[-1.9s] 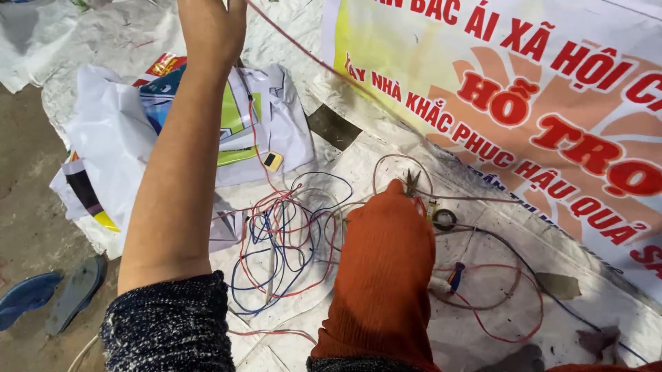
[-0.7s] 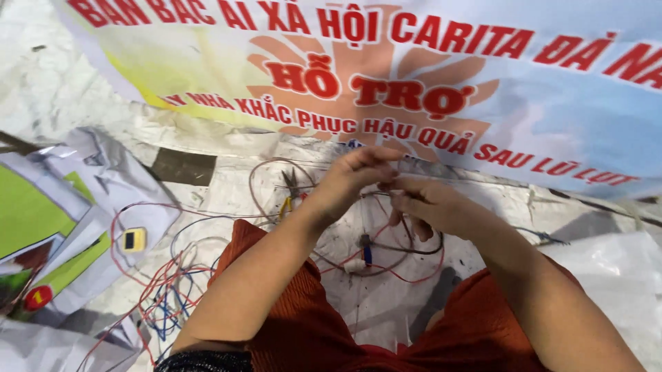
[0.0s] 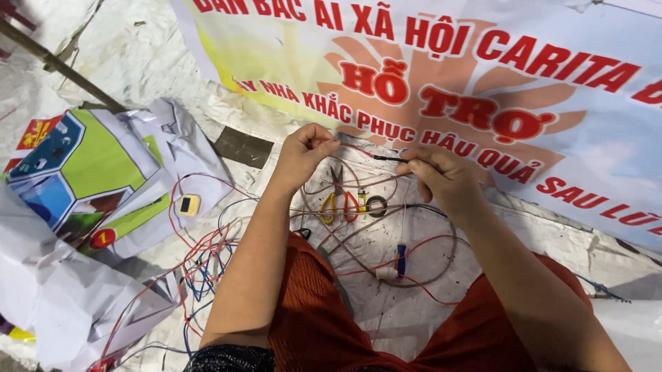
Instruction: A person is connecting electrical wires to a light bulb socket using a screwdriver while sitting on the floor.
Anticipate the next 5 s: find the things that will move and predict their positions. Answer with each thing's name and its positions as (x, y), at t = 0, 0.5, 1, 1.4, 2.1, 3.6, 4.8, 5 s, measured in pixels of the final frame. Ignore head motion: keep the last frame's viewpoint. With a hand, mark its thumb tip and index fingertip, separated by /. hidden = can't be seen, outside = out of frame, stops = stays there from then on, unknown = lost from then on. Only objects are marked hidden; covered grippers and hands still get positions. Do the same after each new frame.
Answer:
red wire with black plug cord: (389, 158) (364, 166) (365, 148) (372, 158) (373, 165) (373, 174) (374, 177) (373, 180)
left hand: (339, 146)/(335, 140) (350, 160)/(352, 156) (328, 136)/(334, 138) (347, 162)/(349, 156) (356, 177)/(359, 177) (355, 173)/(354, 177) (344, 178)/(335, 182) (349, 181)/(339, 184)
right hand: (414, 164)/(407, 154) (380, 172)/(373, 161) (395, 172)/(391, 157) (399, 174)/(394, 157) (392, 173)/(385, 162) (389, 169)/(396, 185) (400, 175)/(407, 183) (396, 175)/(408, 183)

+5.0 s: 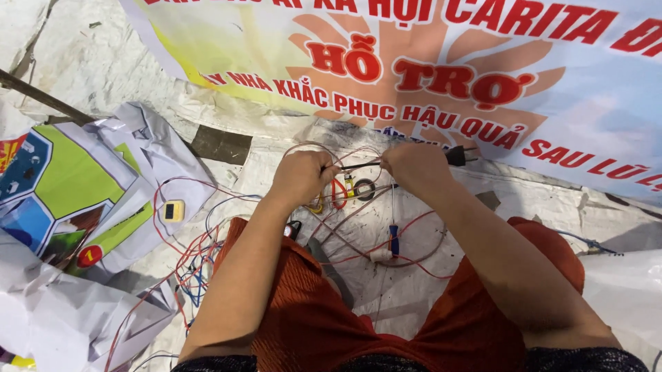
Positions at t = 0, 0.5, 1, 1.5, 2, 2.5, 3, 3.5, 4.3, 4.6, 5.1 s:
red wire with black plug cord: (359, 165) (364, 161) (365, 163) (364, 164) (378, 165) (378, 160) (376, 160) (375, 162) (375, 163) (378, 165) (367, 162)
left hand: (334, 169)/(324, 173) (340, 169)/(343, 168) (341, 172)/(336, 179) (351, 184)/(351, 175) (355, 172)/(359, 171) (358, 175)/(360, 177) (345, 169)/(354, 167) (355, 168)/(359, 169) (363, 170)/(364, 170) (357, 173)/(361, 169) (353, 166)/(353, 168)
right hand: (382, 157)/(395, 165) (386, 161)/(390, 157) (388, 153)/(397, 161) (387, 159)/(394, 163) (393, 162)/(400, 167) (405, 155)/(405, 156) (406, 162)/(409, 160) (396, 161)/(392, 159) (397, 162)/(384, 158) (395, 171)/(386, 161) (374, 165)/(381, 162)

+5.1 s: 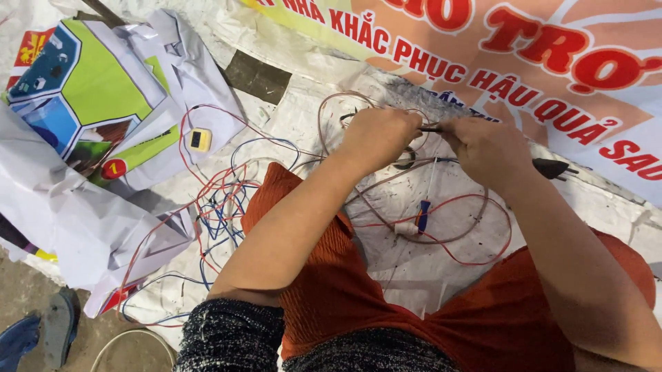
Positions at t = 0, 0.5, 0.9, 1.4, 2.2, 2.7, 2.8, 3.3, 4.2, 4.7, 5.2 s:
red wire with black plug cord: (429, 128) (433, 129) (432, 130) (441, 120) (442, 145) (432, 159) (431, 162) (431, 154) (436, 158) (438, 170) (436, 145)
left hand: (412, 130)/(410, 133) (422, 128)/(420, 130) (401, 133)/(409, 134) (421, 121)/(418, 119) (425, 145)/(421, 147) (418, 158)/(418, 157) (411, 158)/(413, 162) (422, 154)/(417, 158) (427, 162)/(434, 160) (430, 171)/(439, 173) (425, 127)/(426, 142)
right hand: (438, 133)/(444, 131) (447, 134)/(443, 130) (448, 137)/(448, 132) (466, 124)/(466, 122) (456, 150)/(455, 145) (445, 162)/(446, 163) (442, 163)/(445, 166) (438, 158)/(434, 155) (444, 155)/(444, 157) (453, 170)/(433, 166) (457, 145)/(442, 153)

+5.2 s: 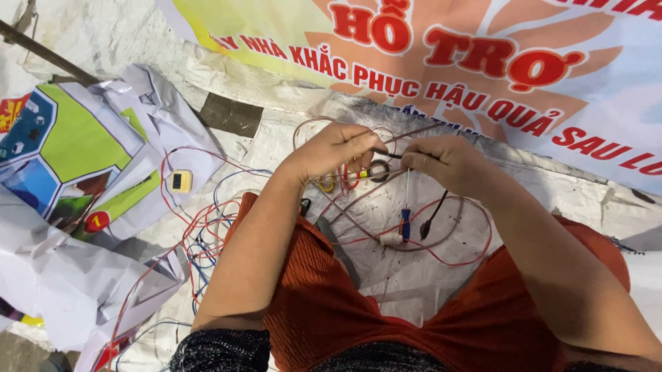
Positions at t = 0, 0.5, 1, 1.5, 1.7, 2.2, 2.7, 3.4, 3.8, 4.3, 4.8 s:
left hand: (376, 140)/(382, 153) (373, 146)/(375, 157) (376, 159)/(379, 145) (383, 158)/(380, 162) (381, 159)/(377, 164) (376, 158)/(379, 157) (386, 154)/(374, 158) (389, 154)/(383, 157) (380, 157)/(377, 162) (386, 163)/(380, 166) (379, 162)/(376, 163)
right hand: (409, 152)/(400, 161) (412, 148)/(410, 147) (410, 151)/(408, 146) (405, 165)/(407, 165) (399, 165)/(397, 162) (413, 155)/(403, 148) (407, 160)/(405, 159) (407, 155)/(406, 159) (417, 155)/(411, 164) (406, 162)/(406, 157) (401, 160)/(405, 160)

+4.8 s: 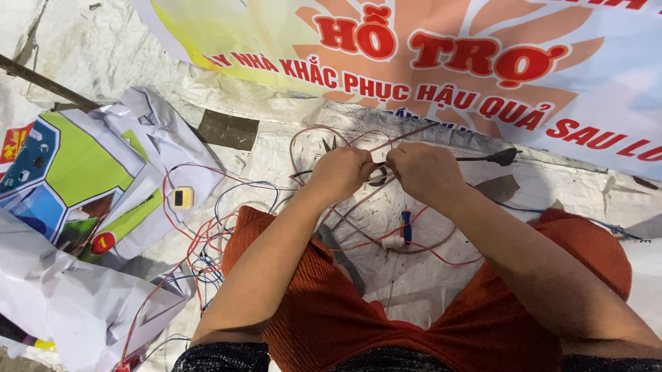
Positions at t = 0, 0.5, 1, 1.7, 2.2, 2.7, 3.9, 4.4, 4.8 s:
red wire with black plug cord: (381, 164) (388, 172) (380, 168) (382, 169) (387, 171) (378, 169) (384, 172) (395, 174) (391, 168)
left hand: (370, 167)/(368, 168) (375, 176)/(380, 174) (374, 174)/(377, 173) (375, 175)/(375, 176) (381, 173)/(375, 177) (374, 172)/(369, 177) (379, 177)/(374, 180) (385, 178)/(384, 177) (383, 170)/(379, 173)
right hand: (391, 164)/(396, 164) (396, 171)/(393, 168) (387, 171)/(389, 174) (386, 176)/(391, 176) (395, 173)/(392, 172) (389, 171)/(393, 175) (391, 174)/(398, 177) (403, 172)/(409, 172) (397, 170)/(402, 170)

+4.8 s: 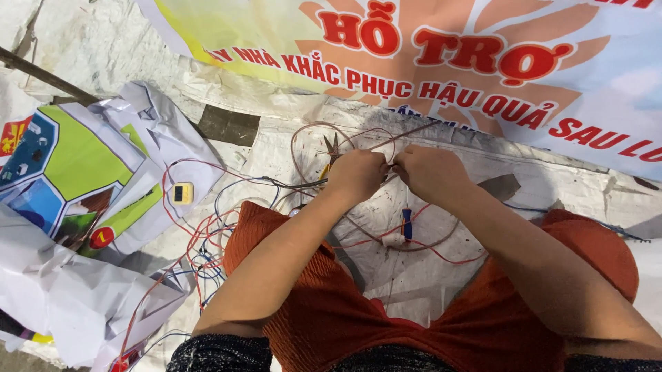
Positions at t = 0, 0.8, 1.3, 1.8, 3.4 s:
red wire with black plug cord: (391, 165) (281, 120) (235, 171) (214, 171) (393, 128)
left hand: (383, 168)/(379, 170) (293, 121)/(282, 101) (216, 119)/(187, 102) (197, 122)/(148, 108) (395, 123)/(392, 133)
right hand: (398, 167)/(402, 167) (438, 212)/(436, 202) (373, 194)/(368, 189) (364, 195)/(365, 194) (532, 168)/(514, 145)

